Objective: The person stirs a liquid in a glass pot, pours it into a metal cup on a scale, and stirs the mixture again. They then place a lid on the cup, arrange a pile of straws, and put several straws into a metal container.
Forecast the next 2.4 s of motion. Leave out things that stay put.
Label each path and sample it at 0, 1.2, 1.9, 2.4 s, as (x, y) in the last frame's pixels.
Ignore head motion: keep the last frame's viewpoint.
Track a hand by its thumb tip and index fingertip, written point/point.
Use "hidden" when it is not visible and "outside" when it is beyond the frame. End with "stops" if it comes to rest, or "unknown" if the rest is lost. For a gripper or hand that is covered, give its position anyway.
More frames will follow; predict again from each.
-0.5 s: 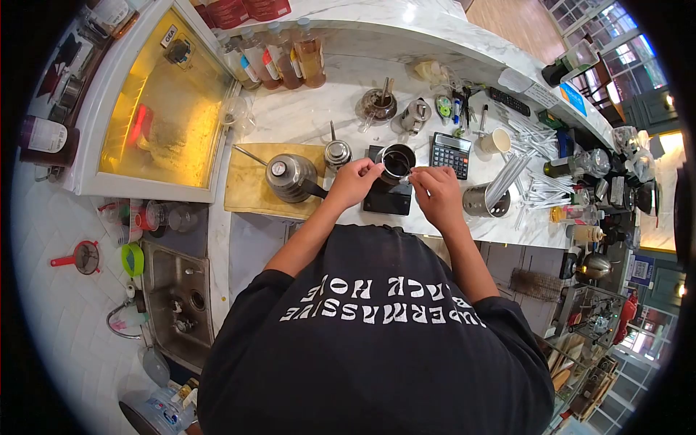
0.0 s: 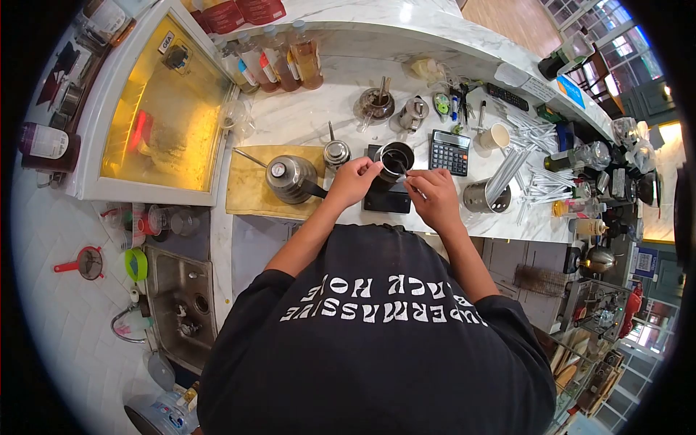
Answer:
right hand: (407, 184)/(411, 180) (417, 175)/(419, 172) (421, 178)/(423, 174) (425, 177)/(427, 173)

